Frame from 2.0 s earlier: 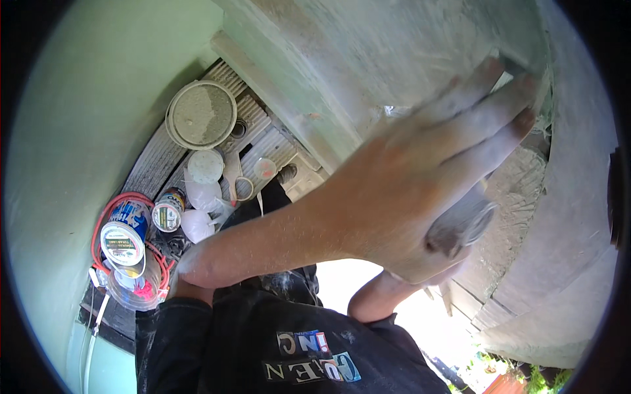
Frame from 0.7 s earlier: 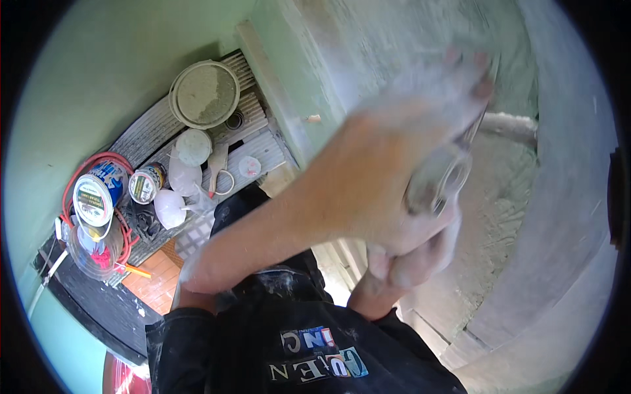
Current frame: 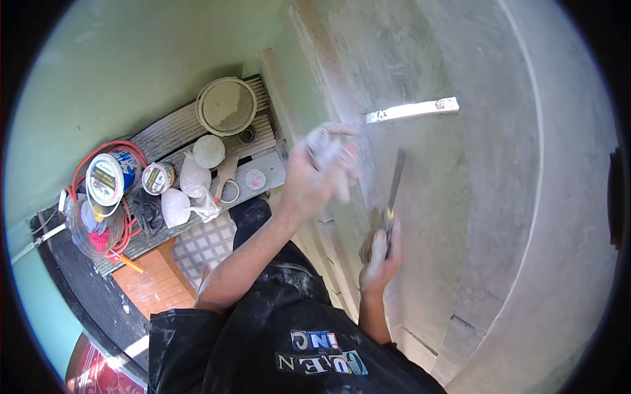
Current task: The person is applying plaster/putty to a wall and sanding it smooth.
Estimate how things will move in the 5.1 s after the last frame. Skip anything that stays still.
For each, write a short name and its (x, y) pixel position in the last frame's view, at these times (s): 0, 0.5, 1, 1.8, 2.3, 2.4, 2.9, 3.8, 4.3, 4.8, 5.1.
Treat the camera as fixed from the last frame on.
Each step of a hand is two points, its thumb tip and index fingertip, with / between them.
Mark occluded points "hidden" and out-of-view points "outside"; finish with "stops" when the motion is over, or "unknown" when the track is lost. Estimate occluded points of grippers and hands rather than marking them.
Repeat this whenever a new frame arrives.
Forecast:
rolled gray sandpaper: (325, 153) (399, 68) (357, 67) (415, 113) (417, 137) (405, 143) (416, 97) (412, 102) (428, 149) (418, 128) (415, 106)
putty knife with gray and yellow handle: (391, 205) (390, 270) (391, 270) (393, 273) (398, 269) (401, 273) (397, 275) (397, 276) (394, 278) stops
left hand: (355, 160)/(357, 136) (417, 84)/(390, 38) (385, 72)/(356, 53) (420, 121)/(405, 60) (417, 158)/(402, 103) (412, 159)/(392, 109) (421, 122)/(401, 66) (415, 125)/(398, 71) (432, 159)/(426, 102) (423, 150)/(401, 99) (412, 130)/(396, 82)
right hand: (378, 235)/(387, 214) (376, 284)/(396, 273) (378, 280)/(398, 273) (381, 278)/(400, 271) (384, 280)/(400, 274) (384, 281)/(400, 276) (383, 284)/(399, 279) (382, 286)/(398, 279) stops

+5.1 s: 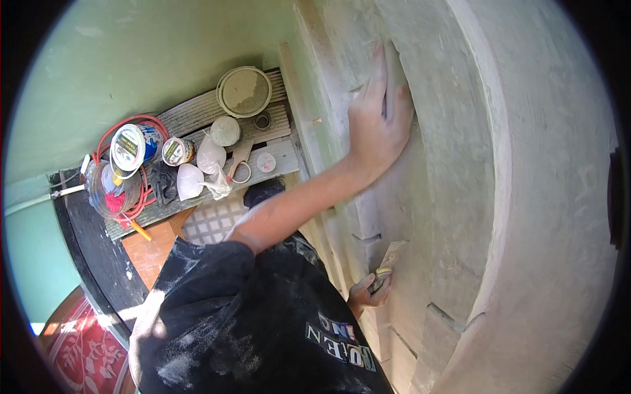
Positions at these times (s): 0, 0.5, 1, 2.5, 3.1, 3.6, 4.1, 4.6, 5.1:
rolled gray sandpaper: (393, 77) (407, 104) (409, 133) (394, 71) (397, 106) (377, 49) (375, 42) (398, 97) (378, 58)
left hand: (393, 100)/(373, 55) (410, 126)/(386, 69) (410, 138)/(396, 81) (410, 78)/(396, 37) (400, 89)/(389, 45) (390, 46)/(372, 10) (386, 45)/(376, 18) (394, 75)/(385, 39) (389, 62)/(380, 27)

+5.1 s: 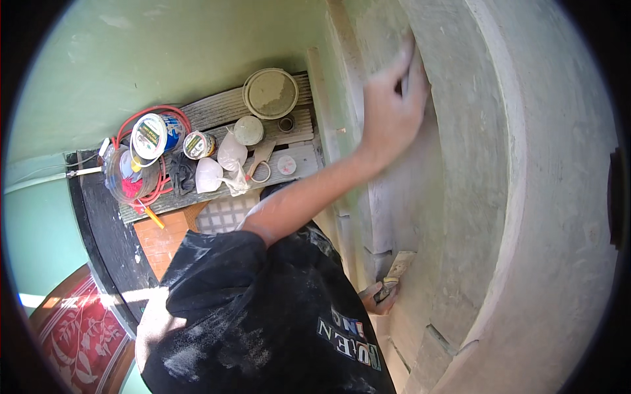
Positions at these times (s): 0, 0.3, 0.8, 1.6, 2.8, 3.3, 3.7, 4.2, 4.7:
rolled gray sandpaper: (406, 79) (419, 137) (423, 120) (401, 66) (421, 93) (383, 62) (341, 114) (376, 145) (386, 182)
putty knife with gray and yellow handle: (392, 278) (392, 277) (392, 274) (390, 276) (394, 278) (399, 269) (428, 206) (438, 170) (429, 166)
left hand: (417, 84)/(411, 48) (425, 130)/(420, 89) (423, 127)/(409, 86) (417, 61)/(412, 39) (433, 89)/(426, 55) (387, 72)/(370, 51) (352, 133)/(335, 96) (395, 148)/(397, 108) (411, 175)/(430, 137)
right hand: (380, 284)/(394, 283) (379, 282)/(394, 282) (378, 281)/(393, 282) (377, 282)/(392, 283) (382, 281)/(398, 285) (383, 275)/(399, 276) (399, 213)/(415, 205) (412, 196)/(411, 187) (394, 183)/(422, 177)

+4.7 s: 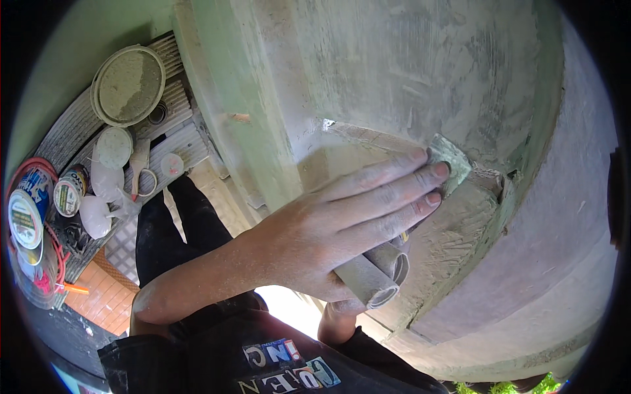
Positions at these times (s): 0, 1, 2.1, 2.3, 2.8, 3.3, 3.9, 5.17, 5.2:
rolled gray sandpaper: (375, 274) (387, 270) (381, 245) (406, 196) (290, 189) (402, 108) (405, 167) (289, 249) (289, 261)
putty knife with gray and yellow handle: (414, 225) (452, 156) (435, 139) (458, 95) (324, 136) (330, 196) (326, 222) (341, 218) (336, 216)
left hand: (404, 256)/(427, 199) (384, 269)/(445, 192) (380, 248)/(440, 169) (397, 213)/(456, 127) (314, 206)/(331, 117) (427, 139)/(421, 55) (421, 196)/(420, 158) (315, 254)/(339, 228) (312, 260)/(339, 236)
right hand: (366, 244)/(383, 204) (288, 241)/(324, 196) (321, 225)/(369, 209) (358, 197)/(373, 173) (311, 197)/(324, 161) (318, 226)/(329, 203) (310, 251)/(319, 234) (324, 253)/(336, 233) (323, 249)/(335, 228)

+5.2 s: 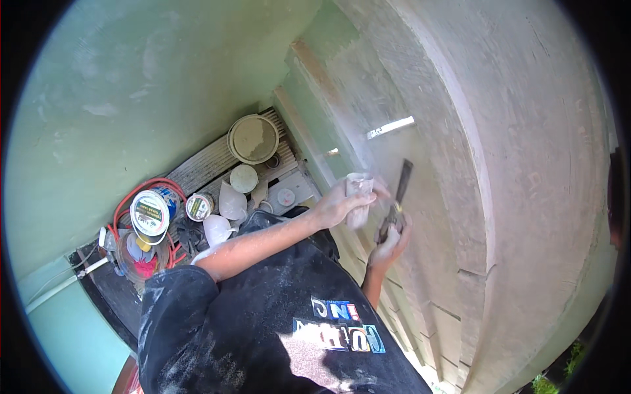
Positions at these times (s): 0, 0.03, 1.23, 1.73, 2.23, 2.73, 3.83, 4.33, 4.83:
rolled gray sandpaper: (359, 199) (359, 204) (341, 158) (377, 134) (378, 80) (381, 93) (395, 142) (399, 139) (407, 139)
putty knife with gray and yellow handle: (398, 201) (393, 197) (324, 202) (308, 172) (239, 136) (256, 163) (50, 175) (115, 54) (120, 55)
left hand: (372, 198)/(386, 188) (370, 199)/(386, 191) (337, 163)/(333, 159) (329, 171)/(330, 164) (253, 125)/(264, 120) (269, 157)/(278, 154) unknown
right hand: (390, 226)/(398, 213) (388, 220)/(395, 207) (344, 169)/(361, 156) (359, 152)/(371, 117) (372, 104)/(368, 83) (375, 115)/(373, 87) (381, 145)/(378, 140) (384, 148)/(379, 142) (392, 148)/(388, 143)

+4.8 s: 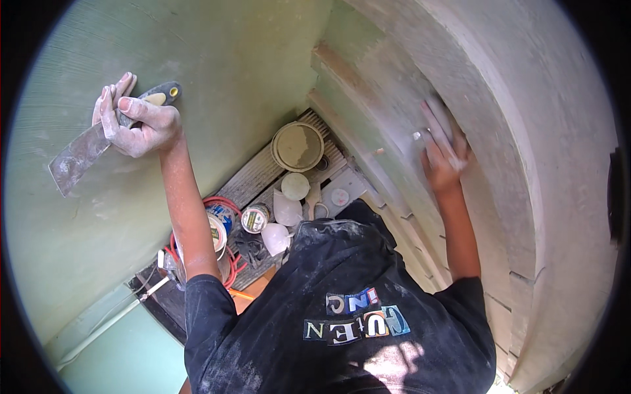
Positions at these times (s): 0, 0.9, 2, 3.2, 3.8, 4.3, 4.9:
rolled gray sandpaper: (443, 122) (445, 120) (427, 98) (451, 137) (461, 148) (424, 150) (397, 114)
putty knife with gray and yellow handle: (116, 128) (121, 128) (127, 122) (132, 116) stops
left hand: (122, 93)/(102, 91) (136, 91)/(126, 98) (136, 94)/(130, 95) (148, 91)/(142, 90) (153, 86)/(149, 84) (150, 86)/(147, 83) (157, 84)/(156, 81)
right hand: (429, 135)/(423, 130) (428, 136)/(423, 129) (411, 115)/(410, 110) (432, 155)/(422, 141) (434, 158)/(426, 152) (412, 170)/(404, 160) (386, 128)/(379, 113)

